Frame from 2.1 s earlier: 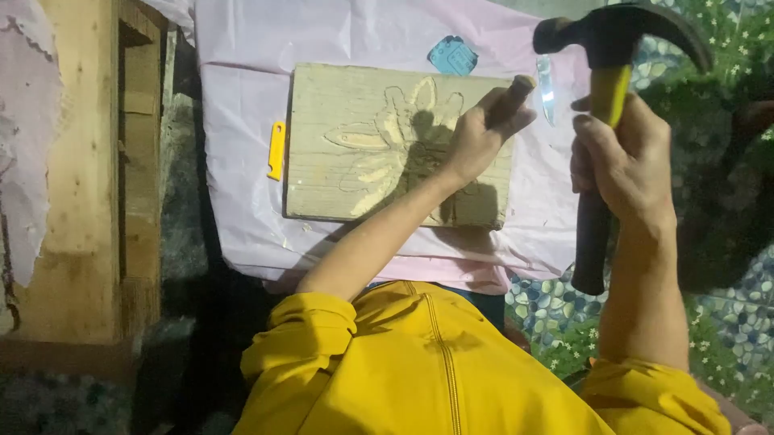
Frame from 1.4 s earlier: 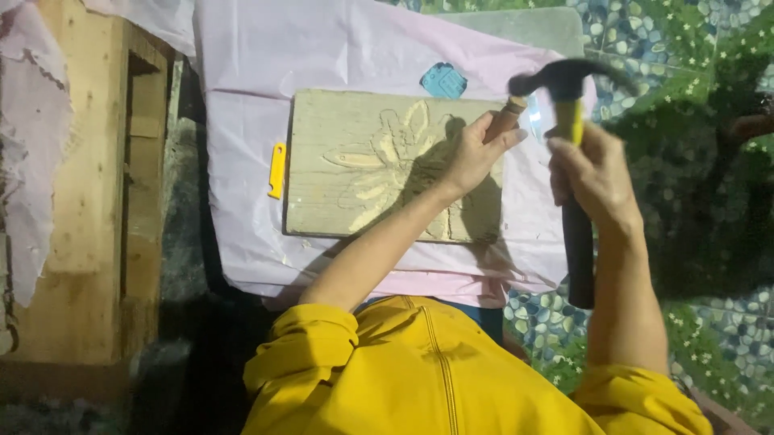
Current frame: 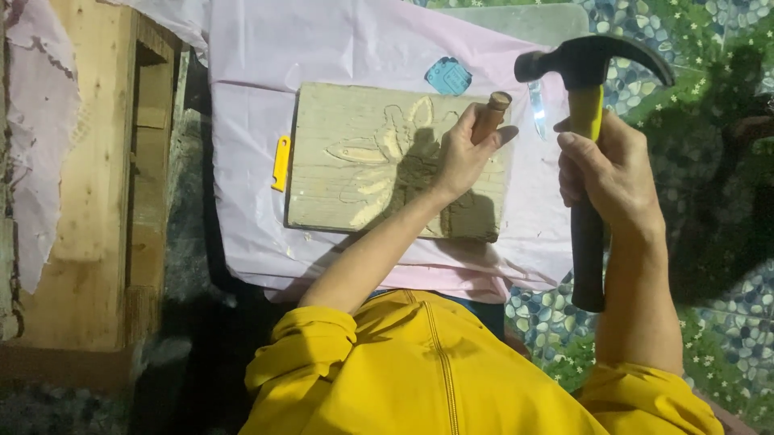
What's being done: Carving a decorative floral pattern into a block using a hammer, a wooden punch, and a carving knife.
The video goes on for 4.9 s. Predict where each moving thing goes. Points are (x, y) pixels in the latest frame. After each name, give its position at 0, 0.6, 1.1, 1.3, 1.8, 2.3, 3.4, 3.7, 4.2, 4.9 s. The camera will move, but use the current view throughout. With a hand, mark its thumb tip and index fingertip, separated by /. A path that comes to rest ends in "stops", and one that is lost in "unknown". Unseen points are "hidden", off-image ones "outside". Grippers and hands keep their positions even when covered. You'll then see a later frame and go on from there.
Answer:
claw hammer with yellow and black handle: (585, 116) (547, 95) (528, 101) (563, 118) (570, 176) (546, 159) (595, 181) (597, 183) (604, 183) (616, 157)
wooden-handled chisel: (481, 129) (463, 125) (451, 125) (457, 121) (472, 131) (304, 154) (502, 147) (511, 141) (517, 140) (521, 137)
wooden block with carved flower: (398, 163) (398, 163) (398, 163) (398, 163) (398, 163) (407, 155) (411, 149) stops
left hand: (504, 135)/(500, 117) (484, 125)/(478, 107) (477, 114)/(464, 121) (487, 105)/(474, 114) (510, 125)/(492, 129) (324, 152)/(303, 134) (533, 157)/(527, 148) (538, 140)/(535, 148) (550, 136)/(541, 149) (544, 149)/(545, 141)
right hand: (563, 139)/(563, 131) (534, 123)/(532, 121) (516, 125)/(512, 129) (545, 135)/(542, 140) (552, 191)/(546, 186) (523, 172)/(527, 166) (575, 190)/(563, 184) (579, 196)/(566, 189) (584, 196)/(572, 189) (595, 171)/(593, 163)

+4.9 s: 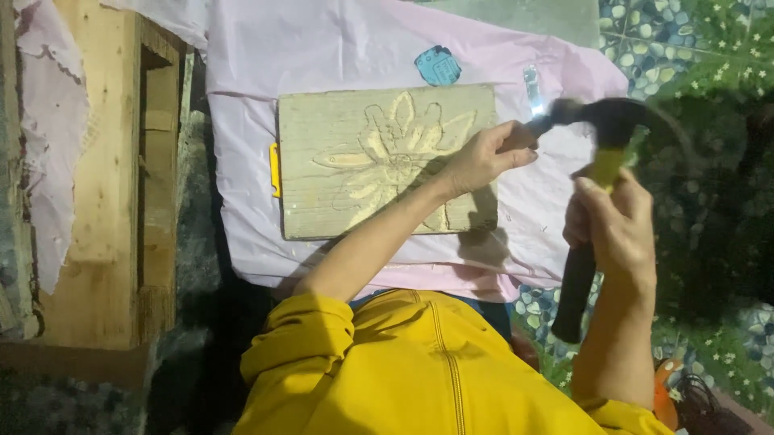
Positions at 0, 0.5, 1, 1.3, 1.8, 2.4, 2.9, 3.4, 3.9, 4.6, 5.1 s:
claw hammer with yellow and black handle: (605, 168) (614, 160) (593, 147) (579, 131) (604, 133) (605, 131) (602, 154) (587, 164) (542, 165) (401, 184) (377, 192)
wooden-handled chisel: (508, 144) (500, 129) (502, 131) (497, 131) (498, 121) (503, 131) (466, 125) (429, 141) (413, 172) (378, 186) (375, 191)
left hand: (531, 157)/(535, 147) (522, 136)/(522, 129) (526, 139)/(521, 133) (521, 137)/(519, 131) (519, 137)/(521, 129) (527, 137)/(524, 136) (480, 114)/(496, 108) (446, 139)/(439, 116) (429, 169)/(425, 170) (388, 177)/(381, 181) (389, 183)/(369, 181)
right hand: (582, 183)/(581, 174) (592, 173)/(592, 167) (568, 161)/(569, 154) (560, 150)/(562, 146) (565, 159)/(565, 157) (581, 145)/(587, 140) (578, 170)/(577, 161) (561, 181)/(562, 174) (523, 182)/(520, 176) (399, 210)/(403, 197) (385, 216)/(389, 207)

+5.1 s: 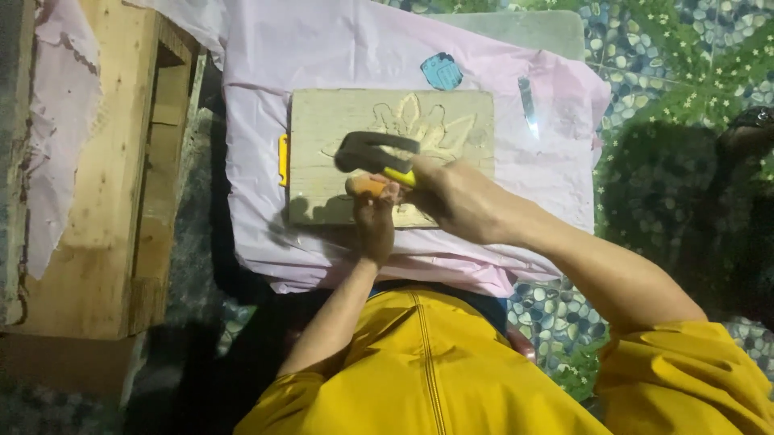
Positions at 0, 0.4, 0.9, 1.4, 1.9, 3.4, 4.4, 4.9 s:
claw hammer with yellow and black handle: (400, 175) (391, 185) (388, 181) (386, 177) (382, 181) (391, 176) stops
left hand: (398, 182)/(378, 181) (401, 191)/(389, 189) (398, 187)/(383, 190) (393, 187)/(376, 186) (400, 183)/(394, 185) (405, 187)/(394, 184) (411, 187)/(394, 182) (400, 190)/(401, 203)
right hand: (407, 198)/(411, 190) (397, 201)/(400, 199) (392, 201)/(396, 197) (400, 196)/(401, 188) (386, 199)/(387, 189) (398, 198)/(401, 193) (399, 200)/(399, 191) (409, 201)/(408, 196)

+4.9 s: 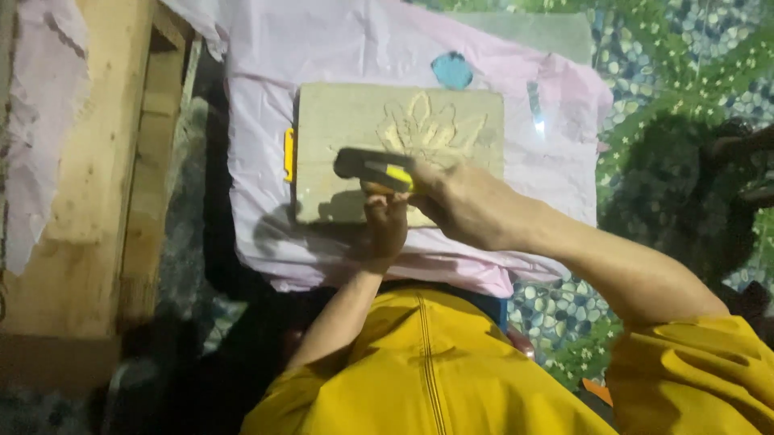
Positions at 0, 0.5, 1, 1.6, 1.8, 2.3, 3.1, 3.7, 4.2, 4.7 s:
claw hammer with yellow and black handle: (400, 178) (405, 179) (475, 158) (503, 162) (514, 163) (523, 167) (519, 172) (502, 183) (457, 189) (451, 174)
wooden-handled chisel: (387, 191) (391, 191) (403, 178) (409, 187) (409, 180) (420, 184) (433, 178) (433, 186) (398, 198) (386, 188)
left hand: (405, 188)/(405, 201) (401, 194)/(407, 190) (412, 168)/(409, 171) (426, 176)/(418, 178) (425, 168)/(417, 169) (439, 174)/(427, 176) (455, 176)/(447, 177) (458, 178)/(447, 185) (412, 200)/(414, 217) (393, 175)/(392, 172)
right hand: (419, 198)/(418, 193) (416, 196)/(415, 199) (461, 191)/(465, 188) (494, 185)/(497, 185) (502, 183)/(505, 182) (510, 183)/(512, 186) (507, 189)/(508, 190) (494, 205)/(494, 205) (453, 215)/(455, 208) (444, 203)/(450, 196)

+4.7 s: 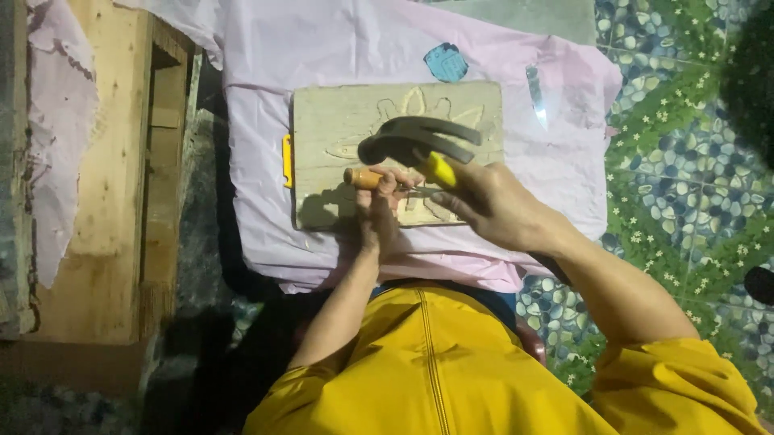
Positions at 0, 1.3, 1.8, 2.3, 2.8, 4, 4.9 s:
claw hammer with yellow and black handle: (440, 170) (391, 191) (456, 160) (475, 169) (417, 181) (399, 185) (393, 185)
wooden-handled chisel: (382, 182) (379, 199) (386, 173) (408, 181) (389, 187) (382, 188) (380, 192)
left hand: (389, 170)/(388, 164) (391, 192)/(375, 183) (381, 158)/(385, 161) (429, 175)/(423, 175) (403, 195)/(406, 195) (388, 188)/(397, 186) (403, 183)/(395, 180)
right hand: (434, 201)/(441, 192) (402, 214)/(410, 208) (447, 190)/(457, 179) (462, 196)/(469, 190) (426, 212)/(432, 203) (403, 209)/(414, 201) (399, 209)/(402, 199)

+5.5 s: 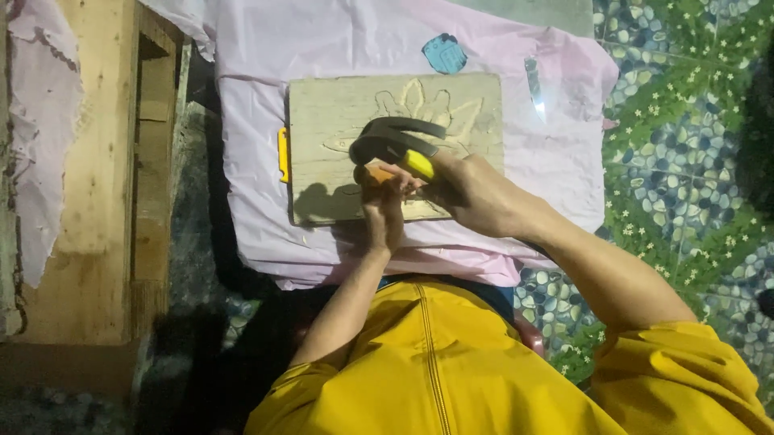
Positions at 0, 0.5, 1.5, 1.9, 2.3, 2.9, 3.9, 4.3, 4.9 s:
claw hammer with yellow and black handle: (418, 164) (386, 185) (534, 184) (537, 192) (545, 194) (571, 207) (614, 201) (608, 187) (607, 205)
wooden-handled chisel: (389, 178) (365, 193) (402, 170) (408, 173) (411, 164) (481, 132) (517, 159) (524, 161) (516, 142)
left hand: (401, 169)/(388, 166) (389, 175)/(388, 183) (413, 160)/(414, 162) (420, 163)/(419, 167) (433, 160)/(421, 147) (504, 134)/(499, 125) (542, 175)/(539, 162) (544, 176)/(542, 162) (538, 154)/(529, 147)
right hand: (425, 197)/(434, 188) (393, 208)/(399, 203) (522, 199)/(515, 190) (524, 206)/(515, 198) (531, 206)/(520, 200) (554, 218)/(547, 209) (591, 213)/(588, 197) (589, 199)/(586, 190) (588, 215)/(585, 206)

